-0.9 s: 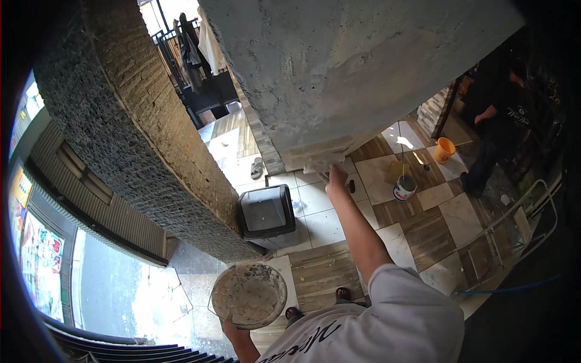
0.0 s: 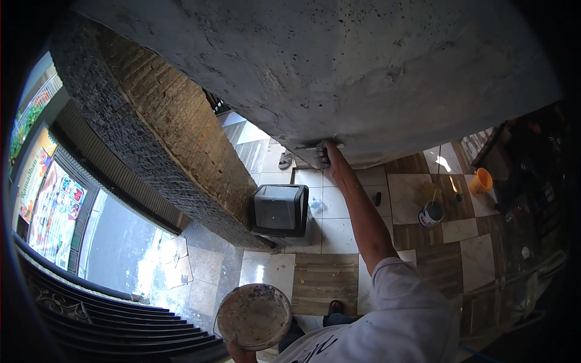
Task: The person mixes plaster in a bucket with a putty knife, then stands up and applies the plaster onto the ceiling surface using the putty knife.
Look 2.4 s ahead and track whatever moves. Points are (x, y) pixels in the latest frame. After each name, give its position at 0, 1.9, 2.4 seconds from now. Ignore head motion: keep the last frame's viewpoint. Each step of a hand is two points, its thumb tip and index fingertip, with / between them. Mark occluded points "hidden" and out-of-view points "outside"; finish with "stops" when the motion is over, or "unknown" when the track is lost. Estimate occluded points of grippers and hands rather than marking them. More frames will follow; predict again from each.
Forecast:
wide putty knife: (312, 154) (326, 184) (336, 96)
right hand: (320, 140)/(322, 148) (333, 180)/(327, 183) (372, 70)/(375, 90)

